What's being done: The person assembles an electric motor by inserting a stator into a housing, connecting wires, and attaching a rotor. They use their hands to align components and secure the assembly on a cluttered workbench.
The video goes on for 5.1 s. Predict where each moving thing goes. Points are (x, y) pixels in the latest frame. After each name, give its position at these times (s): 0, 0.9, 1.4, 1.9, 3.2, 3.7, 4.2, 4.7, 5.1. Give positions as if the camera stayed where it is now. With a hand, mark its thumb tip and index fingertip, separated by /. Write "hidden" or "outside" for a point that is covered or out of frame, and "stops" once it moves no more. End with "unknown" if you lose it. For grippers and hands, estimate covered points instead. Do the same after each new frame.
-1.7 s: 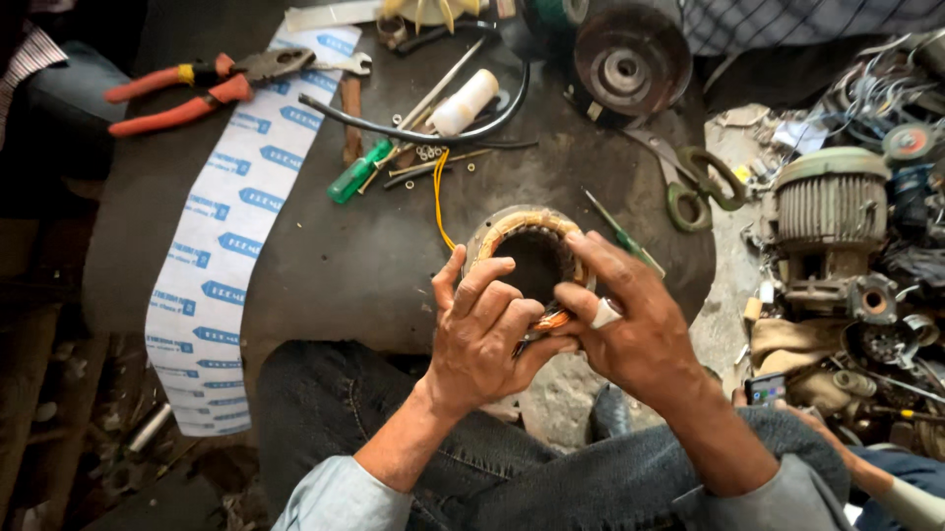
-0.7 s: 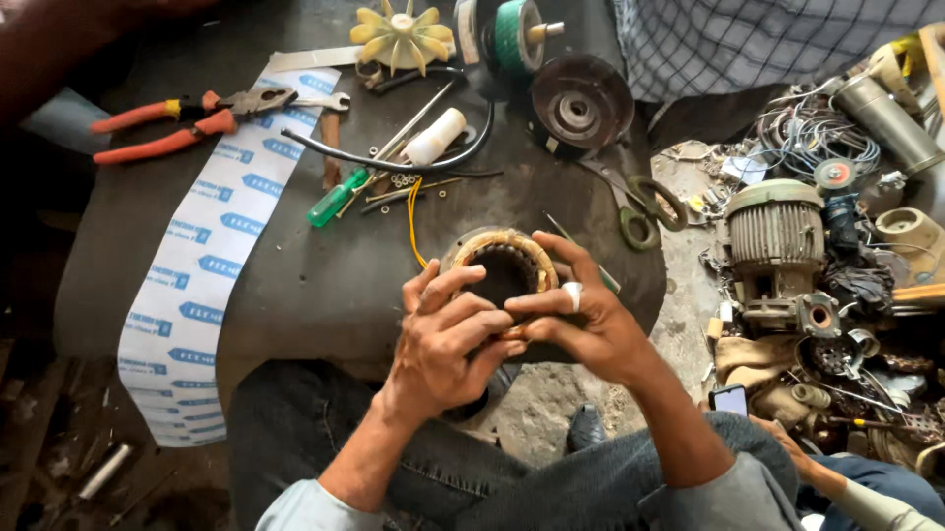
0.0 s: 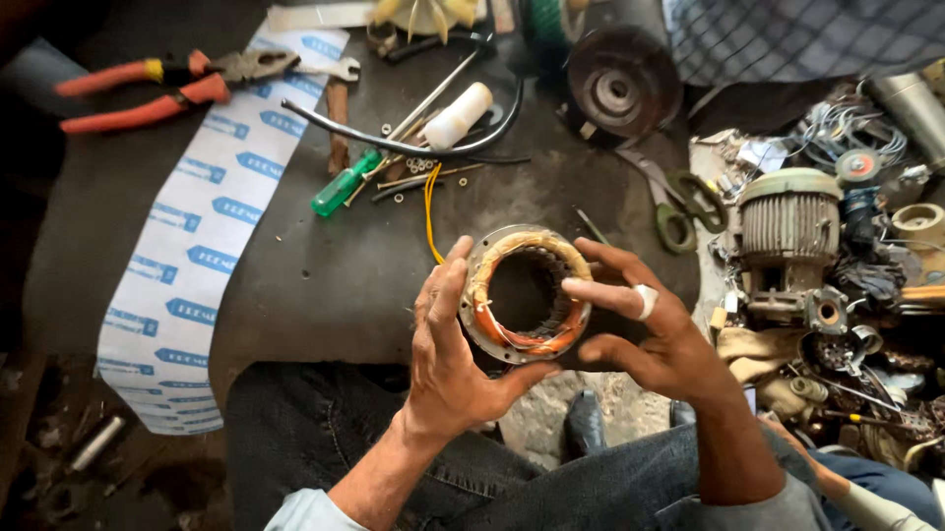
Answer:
copper-wound motor stator: (526, 294) (526, 304) (518, 306) (510, 330) (515, 335) (503, 340) (530, 340) (519, 320) (499, 308)
small dark green screwdriver: (594, 229) (594, 229) (594, 229) (594, 229) (587, 254) (548, 174) stops
green-handled scissors: (664, 195) (664, 195) (664, 195) (664, 195) (664, 195) (649, 201) (666, 222) stops
left hand: (553, 370)/(456, 268) (545, 374)/(479, 328) (544, 378)/(517, 329) (510, 392)/(511, 382) (524, 383)/(540, 378) (545, 391)/(541, 380) (542, 417)/(467, 342) (476, 342)/(433, 288) (456, 292)/(429, 246)
right hand: (583, 363)/(573, 293) (566, 389)/(561, 324) (543, 370)/(532, 334) (530, 375)/(526, 366) (613, 276)/(618, 250) (629, 231)/(675, 197) (568, 359)/(644, 274) (491, 393)/(597, 293) (514, 399)/(602, 306)

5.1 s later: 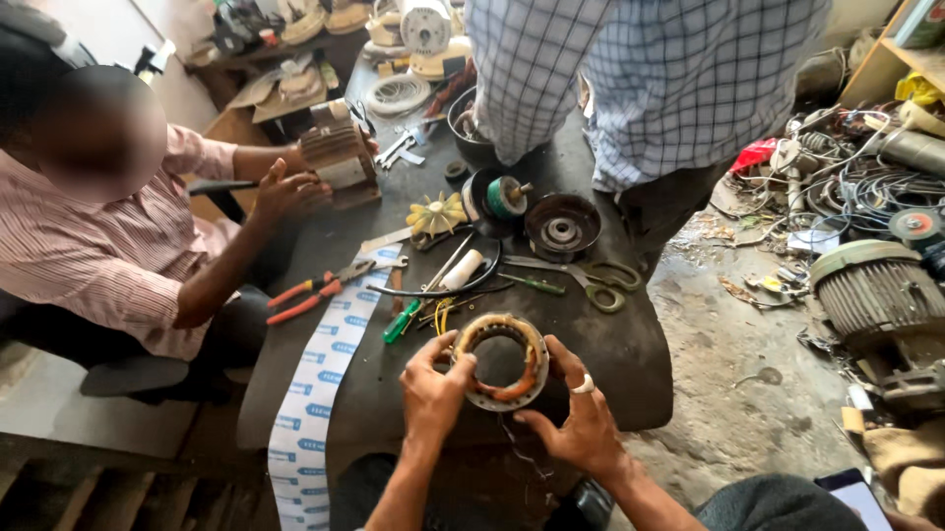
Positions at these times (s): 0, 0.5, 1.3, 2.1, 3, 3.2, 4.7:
copper-wound motor stator: (501, 361) (492, 334) stops
round metal motor housing cover: (563, 227) (563, 227) (588, 310) (559, 382) (555, 404) (512, 469) (624, 344)
red, white and blue wire bundle: (517, 447) (517, 447) (517, 447) (517, 447) (517, 447) (517, 447) (500, 416)
left hand: (470, 356)/(452, 334) (516, 290)/(501, 274) (556, 375)/(567, 355) (466, 454)/(461, 445) (514, 446)/(509, 440) (516, 454)/(514, 445) (516, 456)/(488, 437)
right hand: (516, 417)/(553, 336) (550, 371)/(580, 326) (675, 330)/(612, 308) (611, 360)/(543, 350) (598, 370)/(557, 365) (545, 405)/(497, 413) (675, 342)/(624, 310)

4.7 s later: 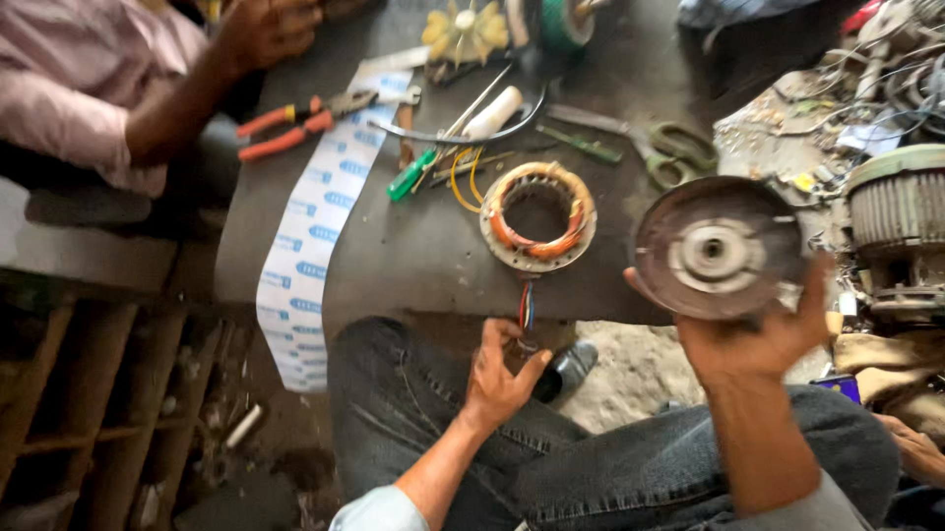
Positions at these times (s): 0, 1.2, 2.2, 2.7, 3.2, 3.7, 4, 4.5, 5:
copper-wound motor stator: (537, 215) (647, 265) (537, 226) stops
round metal motor housing cover: (716, 249) (863, 231) (725, 252) (517, 197) (535, 216) (554, 202) (542, 221) (548, 226) (540, 321)
red, white and blue wire bundle: (527, 307) (591, 417) (495, 276) stops
left hand: (546, 353)/(515, 330) (565, 273)/(583, 249) (494, 224)/(483, 207) (507, 245)/(506, 222) (492, 275)/(479, 264) (598, 254)/(556, 142) (557, 285)/(574, 170) (572, 288)/(564, 165) (476, 314)/(543, 290)
right hand: (818, 259)/(734, 206) outside/(916, 213) (716, 317)/(795, 227) (609, 253)/(628, 176) (609, 276)/(611, 236) (625, 268)/(627, 244) (637, 256)/(636, 238) (650, 233)/(674, 197) (609, 278)/(607, 262)

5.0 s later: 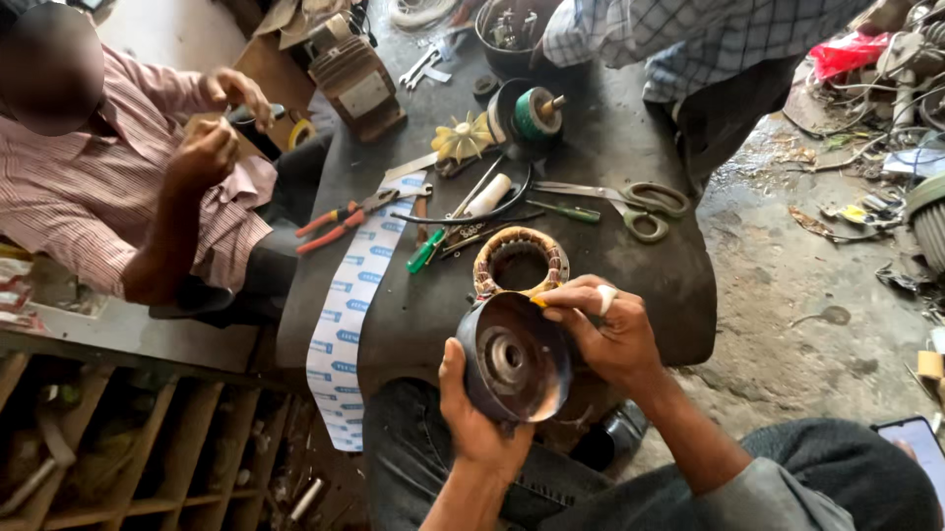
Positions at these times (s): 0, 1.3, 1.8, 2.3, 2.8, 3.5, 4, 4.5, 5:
round metal motor housing cover: (512, 357) (529, 374) (525, 376) (527, 374) (528, 368) (538, 358) (523, 336) (516, 259) (509, 262)
left hand: (447, 350)/(506, 327) (469, 350)/(533, 332) (485, 355)/(534, 334) (492, 353)/(539, 335) (490, 355)/(530, 331) (584, 373)/(513, 312) (581, 360)/(510, 294) (533, 319)/(536, 226) (518, 307)/(504, 218)
right hand: (552, 310)/(545, 296) (522, 334)/(527, 319) (521, 333)/(524, 326) (531, 335)/(538, 320) (532, 330)/(539, 312) (568, 291)/(564, 298) (593, 271)/(589, 280) (651, 241)/(640, 253) (623, 250)/(635, 243)

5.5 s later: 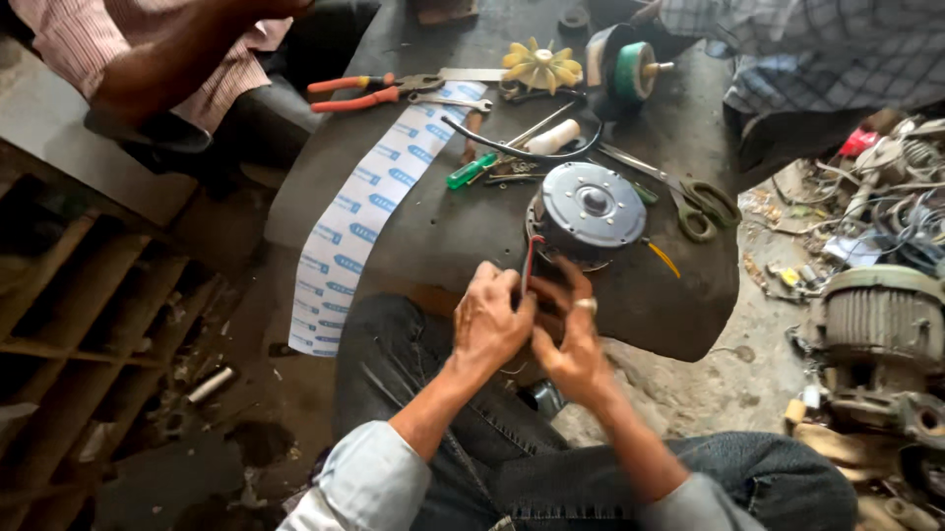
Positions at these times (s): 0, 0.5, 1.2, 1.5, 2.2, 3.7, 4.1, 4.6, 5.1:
red, white and blue wire bundle: (527, 273) (500, 298) (503, 330) (512, 332) (501, 335) (527, 343) (535, 350) (536, 354) (546, 361)
left hand: (534, 286)/(518, 285) (474, 244)/(492, 246) (613, 382)/(601, 294) (500, 335)/(500, 321) (596, 337)/(608, 311) (566, 341)/(577, 337) (571, 345)/(578, 342) (576, 356)/(583, 353) (589, 375)/(588, 360)
right hand: (530, 327)/(563, 259) (516, 372)/(523, 309) (612, 371)/(608, 358) (589, 360)/(582, 351) (631, 347)/(628, 334) (633, 362)/(637, 340) (626, 364)/(637, 338) (627, 369)/(627, 356) (633, 360)/(627, 381)

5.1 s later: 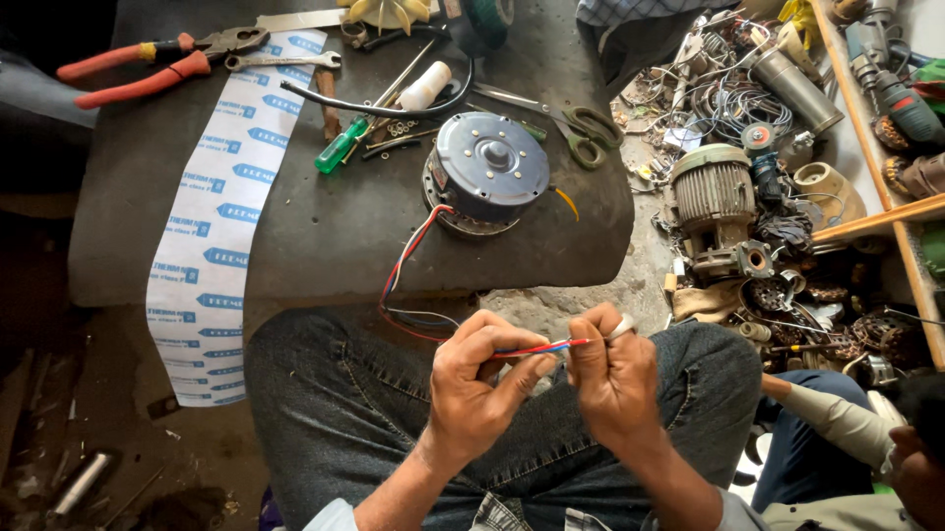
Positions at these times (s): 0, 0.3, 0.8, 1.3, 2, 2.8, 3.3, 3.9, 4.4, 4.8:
red, white and blue wire bundle: (495, 354) (488, 346) (493, 339) (494, 341) (495, 357) (491, 346) (494, 351) (497, 334) (440, 367) (433, 363)
left hand: (547, 360)/(542, 345) (534, 345)/(529, 341) (531, 343)/(532, 342) (540, 349)/(533, 347) (534, 362)/(546, 343) (526, 359)/(539, 351) (539, 361)/(546, 354) (548, 353)/(551, 341) (557, 365)/(560, 354) (540, 350)/(543, 337)
right hand: (577, 329)/(572, 349) (598, 319)/(590, 326) (569, 342)/(568, 327) (570, 348)/(568, 334) (567, 352)/(554, 359) (562, 345)/(565, 327) (581, 354)/(592, 337) (569, 350)/(571, 339) (580, 347)/(584, 334) (565, 336)/(577, 323)

